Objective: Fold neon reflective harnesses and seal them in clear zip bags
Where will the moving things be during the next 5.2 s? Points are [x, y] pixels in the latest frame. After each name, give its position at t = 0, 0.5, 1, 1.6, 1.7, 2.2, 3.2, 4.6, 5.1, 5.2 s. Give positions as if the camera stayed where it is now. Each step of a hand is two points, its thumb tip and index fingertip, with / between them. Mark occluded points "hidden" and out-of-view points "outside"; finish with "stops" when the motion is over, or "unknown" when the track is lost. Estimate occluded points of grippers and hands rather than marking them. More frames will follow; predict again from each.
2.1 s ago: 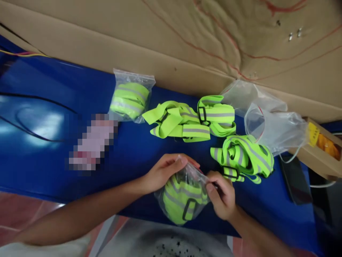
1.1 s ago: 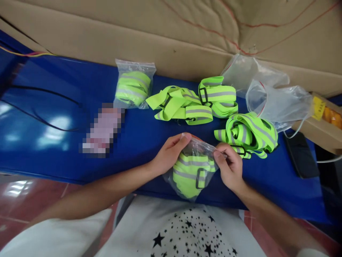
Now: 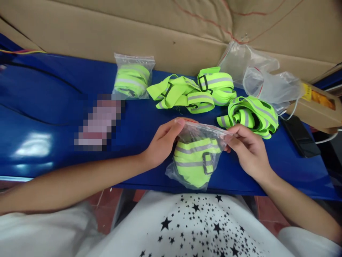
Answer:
clear zip bag with folded neon harness: [196, 157] [194, 159] [192, 161] [193, 165] [192, 164] [192, 167] [197, 173] [195, 180] [187, 157] [187, 157]
left hand: [187, 119]/[194, 126] [195, 128]/[201, 130] [200, 133]/[199, 134] [201, 135]/[199, 139] [200, 135]/[198, 139] [202, 136]/[201, 141] [202, 138]/[197, 141] [202, 149]/[201, 148] [194, 123]/[191, 127] [195, 122]/[190, 127]
right hand: [225, 135]/[225, 141] [219, 138]/[221, 144] [210, 131]/[213, 136] [209, 137]/[212, 140] [208, 137]/[211, 139] [208, 140]/[213, 143] [207, 145]/[212, 147] [203, 150]/[203, 148] [207, 136]/[208, 138] [208, 135]/[209, 138]

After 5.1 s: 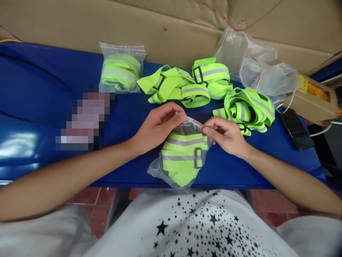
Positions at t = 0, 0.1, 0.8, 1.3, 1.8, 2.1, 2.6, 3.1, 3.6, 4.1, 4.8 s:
clear zip bag with folded neon harness: [182, 153] [181, 154] [187, 138] outside [71, 57] stops
neon reflective harness with black buckle: [174, 86] [174, 86] [174, 86] [174, 86] [174, 86] [183, 94] [186, 126] [160, 135] [179, 141] [165, 118] [159, 106]
left hand: [187, 117]/[185, 122] [189, 116]/[184, 121] [180, 141]/[187, 110] outside [160, 77]/[158, 55] [186, 108]/[190, 84] [173, 127]/[192, 114] [180, 98]/[173, 122] [189, 134]/[204, 116] [185, 127]/[194, 113] [188, 133]/[198, 119]
right hand: [202, 131]/[204, 134] [203, 130]/[204, 133] [222, 121]/[218, 131] [201, 132]/[197, 134] [195, 136]/[193, 139] [198, 140]/[193, 136] [196, 141]/[195, 120] [225, 125]/[210, 122] [199, 145]/[196, 141] [201, 154]/[196, 144] [199, 147]/[198, 141]

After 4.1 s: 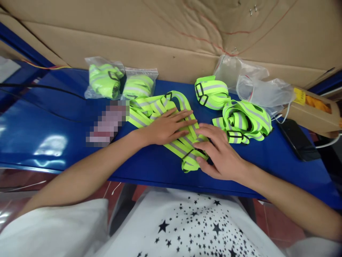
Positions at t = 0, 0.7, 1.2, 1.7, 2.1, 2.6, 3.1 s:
neon reflective harness with black buckle: [170, 125] [166, 115] [167, 114] [165, 111] [167, 114] [169, 117] [169, 116]
left hand: [186, 133]/[195, 121] [189, 138]/[199, 126] [190, 137]/[201, 129] [189, 139]/[202, 130] [202, 169]/[201, 152] [203, 175]/[199, 154] [196, 163]/[197, 152]
right hand: [198, 156]/[194, 147] [198, 150]/[197, 145] [201, 148]/[201, 150] [211, 160]/[201, 143] [202, 169]/[197, 146] [217, 156]/[202, 138] [215, 154]/[202, 137]

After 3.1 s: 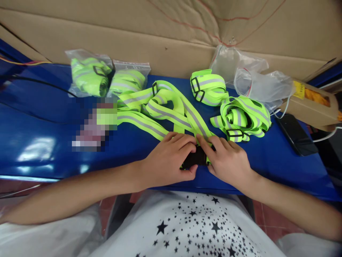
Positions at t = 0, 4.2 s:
neon reflective harness with black buckle: [163, 114] [188, 115]
left hand: [194, 164]/[195, 152] [104, 85]/[118, 84]
right hand: [213, 153]/[199, 135] [276, 122]/[284, 102]

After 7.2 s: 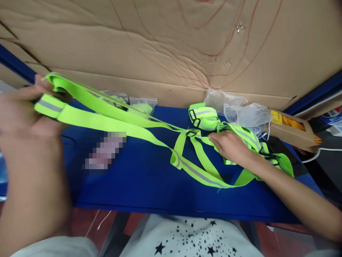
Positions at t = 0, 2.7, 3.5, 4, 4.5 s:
neon reflective harness with black buckle: [179, 139] hidden [196, 160] [201, 161] [204, 159]

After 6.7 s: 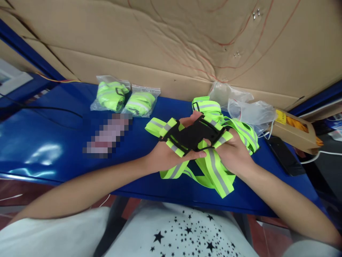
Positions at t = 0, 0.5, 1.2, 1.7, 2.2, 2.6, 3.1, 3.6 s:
neon reflective harness with black buckle: [195, 150] [192, 163] [196, 156] [194, 164] [201, 167] [206, 164] [194, 165] [194, 166]
left hand: [207, 155]/[204, 127] [205, 160]/[205, 147] [206, 165]/[214, 161] [208, 170]/[209, 165] [218, 193]/[220, 186] [206, 191]/[207, 199] [207, 182]/[205, 195] [204, 198]/[206, 190]
right hand: [197, 138]/[188, 125] [187, 155]/[183, 127] [193, 122]/[205, 132] [195, 154]/[192, 137] [199, 157]/[203, 136] [224, 139]/[221, 153] [196, 179]/[184, 156] [196, 162]/[194, 146]

